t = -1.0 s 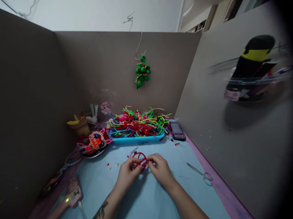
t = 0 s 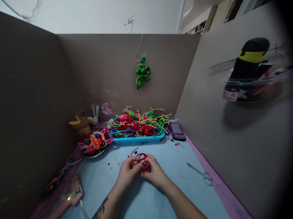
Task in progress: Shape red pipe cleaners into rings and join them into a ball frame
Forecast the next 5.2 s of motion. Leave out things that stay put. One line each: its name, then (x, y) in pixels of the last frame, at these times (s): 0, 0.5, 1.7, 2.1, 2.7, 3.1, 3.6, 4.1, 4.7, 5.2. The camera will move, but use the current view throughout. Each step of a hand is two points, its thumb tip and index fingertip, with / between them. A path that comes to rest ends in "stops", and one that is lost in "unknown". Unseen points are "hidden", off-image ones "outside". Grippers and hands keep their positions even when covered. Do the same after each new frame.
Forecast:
red pipe cleaner ball frame: (143, 162) (143, 162) (141, 159) (140, 159) (141, 161) (141, 162) (139, 158) (139, 157) (142, 162) (142, 161)
left hand: (143, 164)/(140, 160) (141, 161)/(139, 159) (142, 161)/(140, 151) (141, 160)/(137, 149) (141, 161)/(136, 150) (141, 162)/(137, 151) (138, 159)/(133, 151) (139, 160)/(133, 154) (142, 162)/(137, 156) (142, 163)/(137, 158)
right hand: (141, 173)/(140, 163) (145, 164)/(146, 162) (147, 162)/(144, 161) (146, 163)/(143, 161) (145, 163)/(143, 163) (144, 164)/(142, 166) (144, 164)/(142, 161) (144, 165)/(144, 170) (144, 164)/(143, 167) (145, 164)/(142, 168)

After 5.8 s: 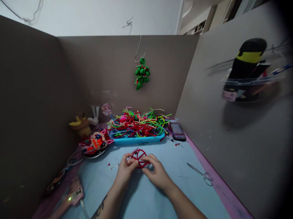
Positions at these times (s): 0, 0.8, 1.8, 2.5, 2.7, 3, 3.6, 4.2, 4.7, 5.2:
left hand: (139, 160)/(134, 156) (140, 161)/(134, 155) (140, 161)/(139, 157) (140, 160)/(138, 159) (140, 160)/(138, 159) (142, 162)/(139, 159) (146, 166)/(142, 163) (141, 162)/(138, 158) (142, 165)/(140, 161) (144, 165)/(140, 161)

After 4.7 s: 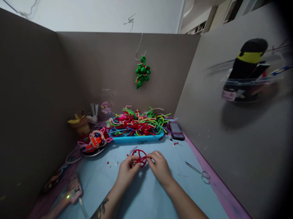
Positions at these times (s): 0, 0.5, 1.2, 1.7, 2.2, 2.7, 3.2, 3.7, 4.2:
left hand: (141, 163)/(139, 159) (143, 164)/(139, 159) (140, 161)/(137, 157) (140, 160)/(137, 157) (138, 159)/(134, 155) (139, 160)/(136, 156) (140, 161)/(136, 157) (140, 159)/(139, 157) (138, 159)/(137, 157)
right hand: (148, 157)/(145, 158) (148, 159)/(145, 159) (142, 167)/(143, 162) (143, 164)/(141, 166) (143, 168)/(142, 169) (143, 166)/(144, 169) (141, 163)/(140, 162) (143, 163)/(139, 161) (142, 166)/(136, 164)

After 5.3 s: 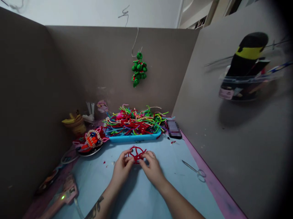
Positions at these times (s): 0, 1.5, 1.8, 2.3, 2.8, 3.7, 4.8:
red pipe cleaner ball frame: (136, 155) (136, 157) (136, 158) (139, 156) (139, 158) (138, 163) (133, 157)
left hand: (135, 158)/(132, 152) (136, 162)/(133, 159) (136, 162)/(134, 160) (135, 160)/(133, 155) (135, 159)/(134, 156) (138, 162)/(135, 157) (132, 157)/(126, 153)

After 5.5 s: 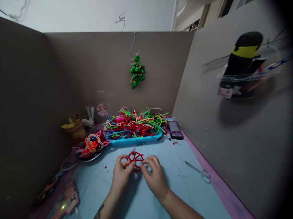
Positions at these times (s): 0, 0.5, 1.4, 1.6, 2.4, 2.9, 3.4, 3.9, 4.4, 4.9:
red pipe cleaner ball frame: (136, 161) (138, 163) (138, 165) (139, 165) (140, 166) (137, 159) (138, 159) (138, 159) (136, 159) (139, 160)
left hand: (135, 161)/(127, 157) (138, 164)/(131, 160) (138, 165)/(131, 160) (140, 166)/(132, 161) (141, 168)/(134, 162) (136, 163)/(131, 160) (138, 164)/(133, 162) (137, 164)/(132, 161) (135, 162)/(129, 158) (135, 162)/(132, 159)
right hand: (143, 164)/(141, 165) (144, 163)/(138, 162) (144, 168)/(139, 163) (147, 169)/(141, 170) (147, 171)/(141, 171) (142, 165)/(139, 170) (143, 164)/(141, 166) (145, 164)/(141, 166) (144, 167)/(137, 164) (145, 169)/(136, 164)

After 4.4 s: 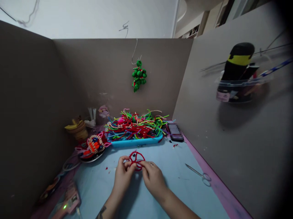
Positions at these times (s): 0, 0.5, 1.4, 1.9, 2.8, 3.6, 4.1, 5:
red pipe cleaner ball frame: (137, 161) (140, 161) (138, 164) (137, 163) (139, 162) (141, 164) (142, 165) (141, 167)
left hand: (136, 163)/(130, 159) (136, 163)/(133, 161) (136, 164)/(130, 159) (137, 167)/(133, 163) (137, 163)/(131, 162) (137, 165)/(131, 163) (138, 164)/(131, 163) (142, 169)/(136, 166)
right hand: (145, 168)/(138, 165) (146, 170)/(137, 165) (145, 171)/(136, 169) (140, 172)/(140, 171) (143, 168)/(141, 169) (143, 171)/(138, 172) (144, 172)/(140, 170) (144, 167)/(143, 169)

